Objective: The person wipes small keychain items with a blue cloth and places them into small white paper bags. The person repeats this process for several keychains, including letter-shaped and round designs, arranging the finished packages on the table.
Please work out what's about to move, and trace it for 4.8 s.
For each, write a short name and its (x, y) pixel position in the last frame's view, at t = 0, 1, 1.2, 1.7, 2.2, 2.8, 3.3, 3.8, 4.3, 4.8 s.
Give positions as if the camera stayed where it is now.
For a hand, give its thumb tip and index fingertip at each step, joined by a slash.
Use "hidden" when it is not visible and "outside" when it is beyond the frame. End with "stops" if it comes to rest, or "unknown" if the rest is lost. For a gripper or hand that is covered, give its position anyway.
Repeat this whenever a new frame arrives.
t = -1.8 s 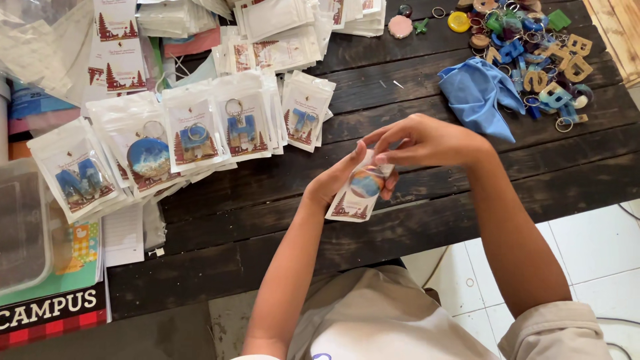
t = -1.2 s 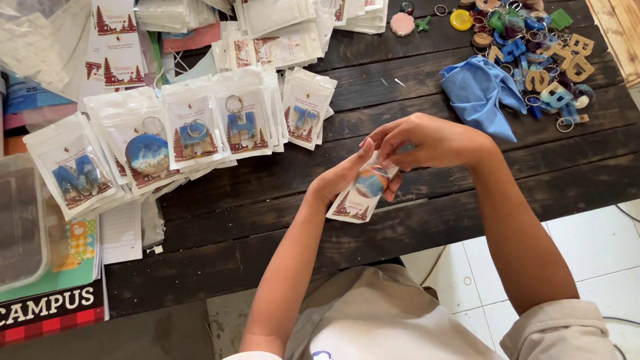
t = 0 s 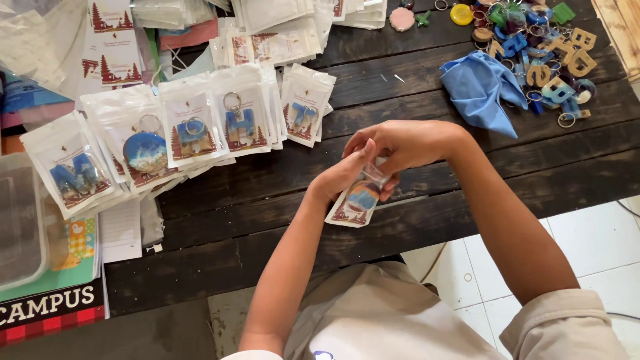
white pouch with round blue-orange keychain: (360, 194) (359, 137) (348, 140) (333, 139) (332, 136) (332, 134) (333, 136) stops
left hand: (372, 143)/(397, 165) (356, 157)/(360, 111) (312, 124)/(351, 109) (288, 122)/(341, 117) (300, 120)/(350, 120) (304, 119)/(349, 114) (308, 121)/(353, 120) (298, 122)/(357, 117) (303, 119)/(359, 116) (314, 117)/(362, 119)
right hand: (383, 176)/(377, 180) (386, 155)/(388, 149) (375, 159)/(379, 147) (367, 165)/(354, 150) (355, 169)/(348, 142) (356, 171)/(343, 150) (352, 170)/(343, 143) (350, 171)/(337, 150) (351, 171)/(338, 148) (349, 171)/(337, 144)

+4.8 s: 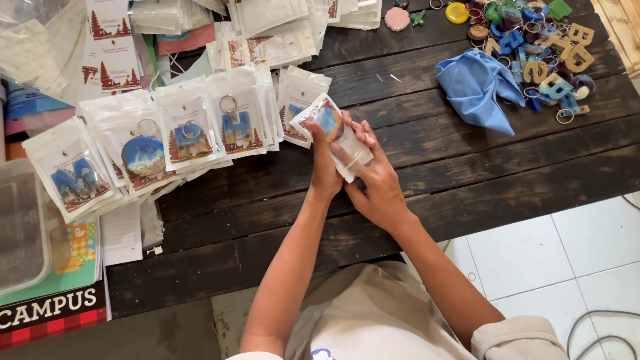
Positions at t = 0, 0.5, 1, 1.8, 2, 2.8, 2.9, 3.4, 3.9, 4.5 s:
white pouch with round blue-orange keychain: (332, 136) (331, 135) (332, 136) (385, 133) (383, 135) (369, 154) (368, 155) (370, 156) (368, 156) (365, 154)
left hand: (308, 119)/(356, 120) (303, 120)/(355, 115) (322, 119)/(355, 119) (357, 128)/(363, 114) (383, 147)/(377, 125) (364, 130)/(365, 134) (364, 131)/(365, 135) (355, 126)/(365, 139) (348, 125)/(361, 139) (372, 134)/(366, 129)
right hand: (345, 172)/(333, 145) (345, 173)/(333, 148) (345, 168)/(338, 141) (410, 120)/(410, 125) (402, 115)/(401, 120) (371, 129)/(377, 138) (368, 130)/(375, 137) (374, 125)/(375, 143) (392, 118)/(378, 142) (371, 130)/(375, 134)

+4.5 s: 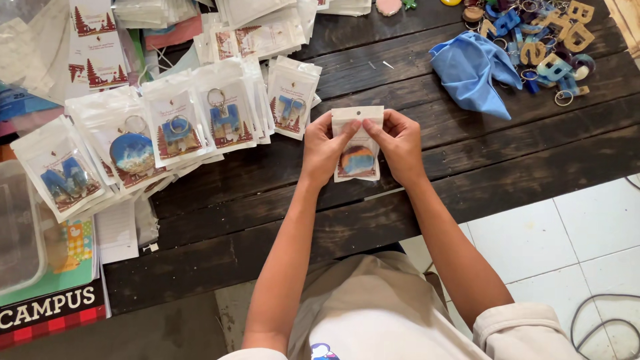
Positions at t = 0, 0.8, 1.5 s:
white pouch with round blue-orange keychain: (357, 143) (359, 141) (348, 128)
left hand: (363, 122)/(357, 118) (352, 116)/(360, 116) (312, 104)/(333, 105)

